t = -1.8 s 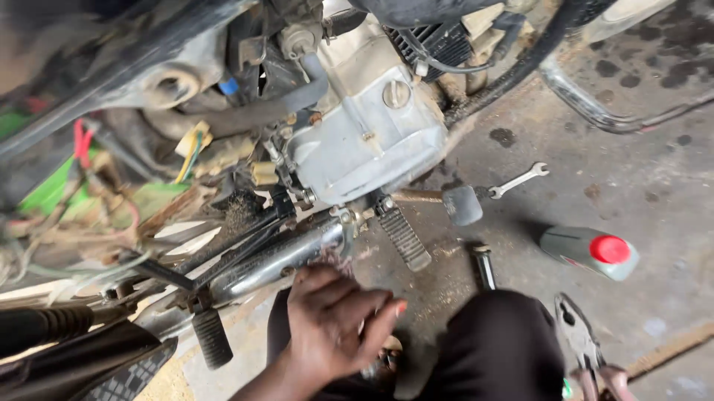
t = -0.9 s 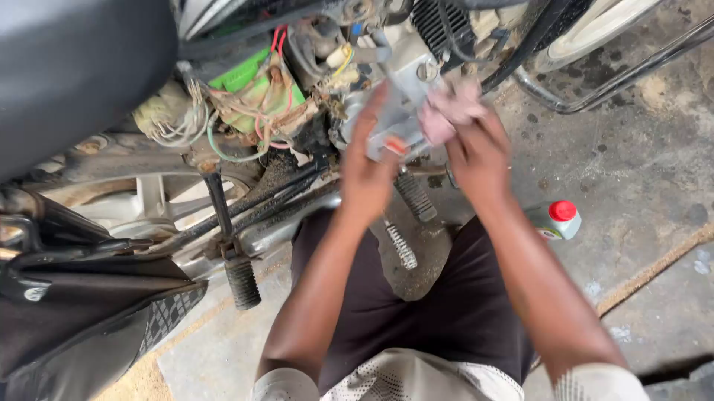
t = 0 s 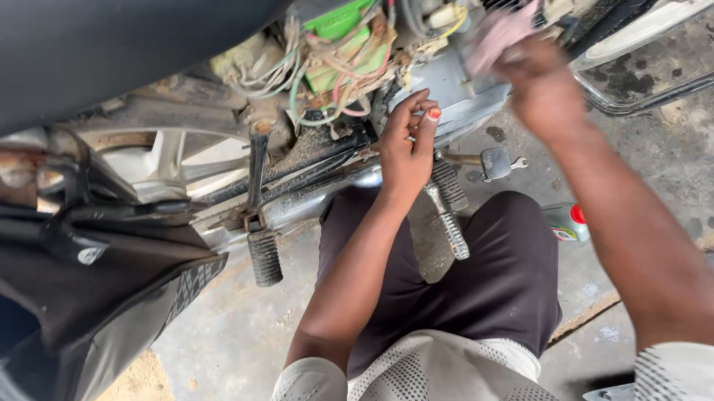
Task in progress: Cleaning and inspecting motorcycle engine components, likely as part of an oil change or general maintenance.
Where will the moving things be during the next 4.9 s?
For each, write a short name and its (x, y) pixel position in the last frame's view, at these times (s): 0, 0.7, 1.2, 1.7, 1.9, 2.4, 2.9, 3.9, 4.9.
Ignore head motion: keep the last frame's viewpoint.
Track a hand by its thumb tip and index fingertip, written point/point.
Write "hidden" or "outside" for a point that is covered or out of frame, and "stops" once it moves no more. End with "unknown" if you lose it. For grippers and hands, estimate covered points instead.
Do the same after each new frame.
pink rag: (500, 37) (497, 8) (507, 15) (507, 54) (505, 52) (497, 12) (598, 34) (518, 36) (505, 49)
left hand: (433, 115)/(424, 93) (432, 117)/(427, 100) (438, 118)/(432, 102) (433, 120)/(429, 106) (437, 119)/(433, 104) (423, 118)/(421, 105) (424, 118)/(422, 104) (425, 117)/(425, 103) (408, 118)/(404, 103)
right hand: (535, 72)/(504, 58) (481, 53)/(478, 38) (511, 59)/(499, 38) (529, 60)/(518, 41) (501, 81)/(490, 65) (492, 48)/(477, 27) (594, 49)/(589, 34) (544, 51)/(544, 30) (527, 68)/(507, 52)

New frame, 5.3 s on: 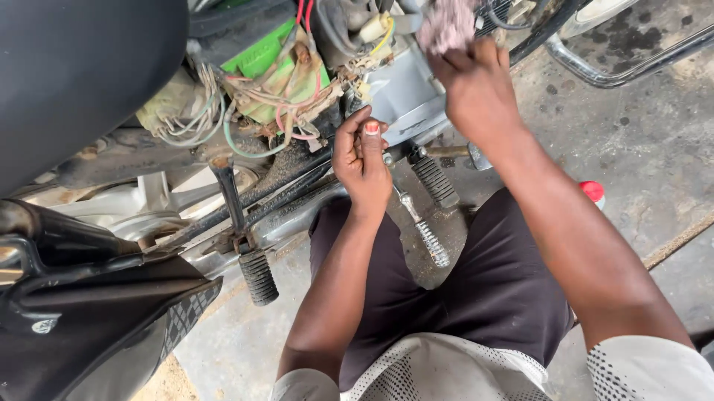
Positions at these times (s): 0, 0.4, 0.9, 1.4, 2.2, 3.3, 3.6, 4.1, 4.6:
pink rag: (448, 25) (485, 43) (503, 42) (452, 149) (389, 129) stops
left hand: (372, 126)/(368, 109) (383, 123)/(378, 106) (381, 125)/(378, 107) (384, 118)/(376, 97) (406, 131)/(399, 111) (407, 128)/(400, 109) stops
right hand: (461, 76)/(440, 60) (525, 58)/(507, 29) (554, 45)/(533, 29) (467, 106)/(459, 97) (468, 51)/(453, 48) (462, 41)/(471, 34) (474, 46)/(454, 42) (464, 25)/(458, 28) (474, 30)/(470, 29)

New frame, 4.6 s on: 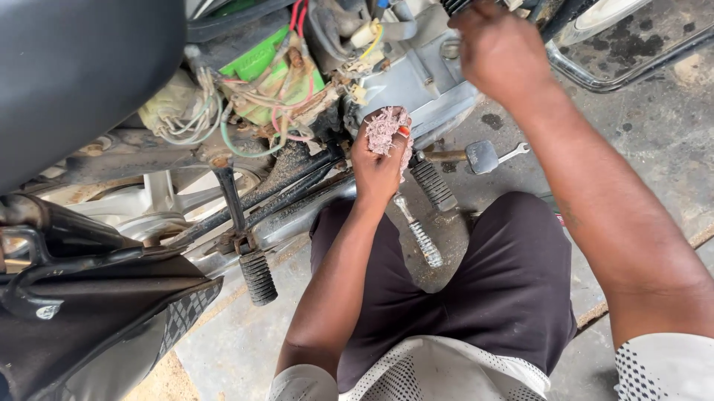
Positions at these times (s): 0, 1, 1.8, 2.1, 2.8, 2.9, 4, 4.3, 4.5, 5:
pink rag: (386, 131) (390, 146) (386, 149) (385, 140) (456, 32) (454, 36) (463, 56) (430, 33) (429, 27) (467, 34)
left hand: (404, 129)/(397, 114) (385, 144)/(389, 115) (376, 152)/(387, 119) (372, 148)/(386, 116) (474, 161)/(437, 109) (471, 162)/(434, 111) (445, 161)/(419, 120) (435, 157)/(412, 120) stops

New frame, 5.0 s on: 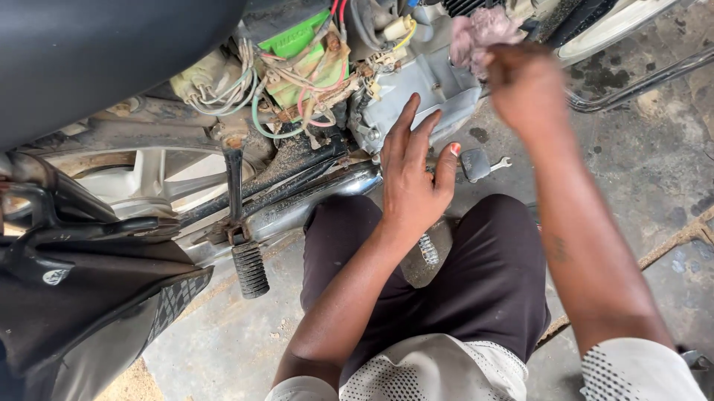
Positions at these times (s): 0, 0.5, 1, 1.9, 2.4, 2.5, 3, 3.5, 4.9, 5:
pink rag: (483, 39) (503, 46) (483, 62) (372, 190) (459, 38) (464, 32) (509, 124) (469, 162) (458, 154) (453, 170)
orange oil dipstick with grey cap: (461, 56) (461, 56) (461, 56) (461, 56) (461, 56) (461, 56) (461, 56) hidden (543, 116) (553, 112)
left hand: (455, 151)/(437, 114) (450, 149)/(435, 110) (445, 148)/(429, 113) (449, 148)/(435, 113) (451, 146)/(438, 112) (449, 146)/(435, 113) (476, 150)/(439, 97) (449, 176)/(469, 137) (447, 155)/(451, 129) (444, 163)/(454, 150)
right hand: (498, 61)/(495, 50) (502, 67)/(497, 36) (489, 72)/(479, 53) (434, 174)/(428, 170) (415, 91)/(422, 52) (412, 77)/(430, 51) (543, 124)/(546, 101) (449, 57)/(463, 50) (588, 132)/(609, 114) (596, 130)/(612, 120)

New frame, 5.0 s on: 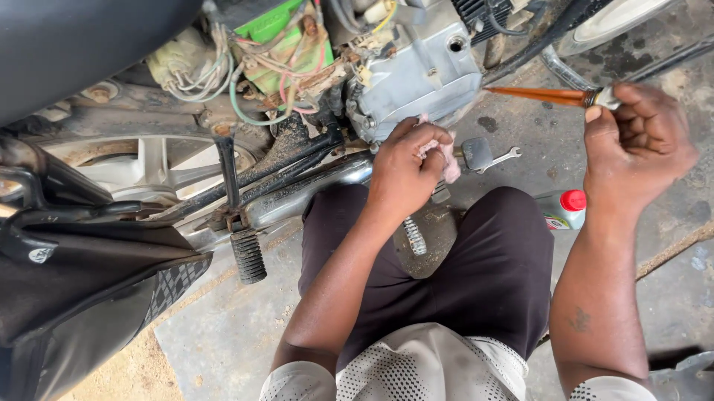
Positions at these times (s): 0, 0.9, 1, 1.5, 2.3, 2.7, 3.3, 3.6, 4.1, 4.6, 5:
pink rag: (444, 156) (463, 198) (456, 201) (494, 136) (449, 41) (580, 68) (472, 27) (469, 30) (465, 35) (534, 72) (395, 176)
orange oil dipstick with grey cap: (552, 96) (480, 100) (500, 114) (454, 164) (369, 153) (327, 194) (332, 182) (316, 198) (317, 194) (322, 159) (461, 141)
left hand: (435, 149)/(446, 135) (463, 175)/(464, 157) (466, 179)/(466, 168) (414, 203)/(414, 204) (344, 201)/(342, 202) (301, 249)/(303, 243) (307, 232)/(309, 227) (295, 249)/(292, 250) (298, 241)/(296, 241) (317, 226)/(308, 210) (395, 211)/(384, 209)
right hand: (597, 114)/(613, 103) (463, 187)/(491, 162) (449, 210)/(465, 181) (497, 142)/(507, 112) (471, 69)/(467, 47) (535, 97)/(537, 79) (464, 75)/(450, 46) (482, 80)/(485, 73) (467, 84)/(443, 49) (574, 96)/(562, 77) (446, 214)/(407, 191)

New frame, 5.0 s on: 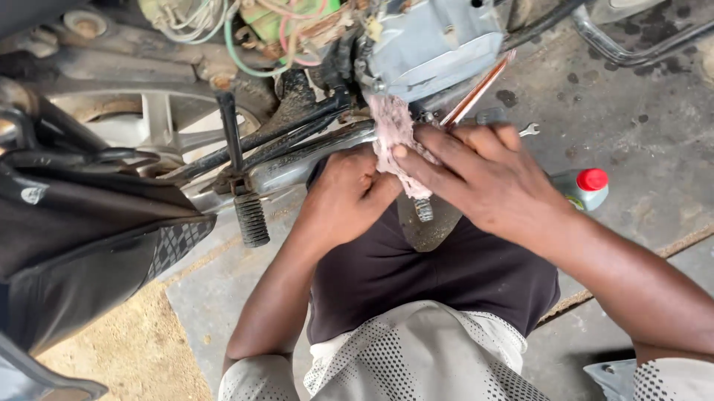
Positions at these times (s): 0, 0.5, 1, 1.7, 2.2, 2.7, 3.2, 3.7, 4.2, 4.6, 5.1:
pink rag: (396, 139) (581, 44) (484, 131) (536, 112) (511, 169) (454, 193) (456, 198) (451, 201) (460, 193) (463, 183) (477, 143)
orange oil dipstick with grey cap: (469, 102) (430, 124) (440, 140) (473, 135) (458, 80) (454, 88) (449, 98) (434, 106) (459, 104) (461, 109) (492, 127)
left hand: (395, 177)/(385, 176) (377, 176)/(384, 163) (391, 171)/(393, 143) (414, 185)/(418, 153) (418, 163)/(421, 143) (421, 180)/(422, 162) (428, 185)/(418, 176) (430, 193)/(419, 176) (436, 182)/(419, 173) (446, 175)/(425, 152) (438, 167)/(443, 133)
right hand: (448, 181)/(409, 154) (638, 80)/(620, 42) (494, 138)/(480, 107) (515, 116)/(538, 83) (535, 137)/(529, 122) (437, 174)/(455, 160) (442, 178)/(463, 170) (434, 183)/(451, 173) (441, 173)/(458, 169) (442, 169)/(461, 158) (467, 129)/(472, 92)

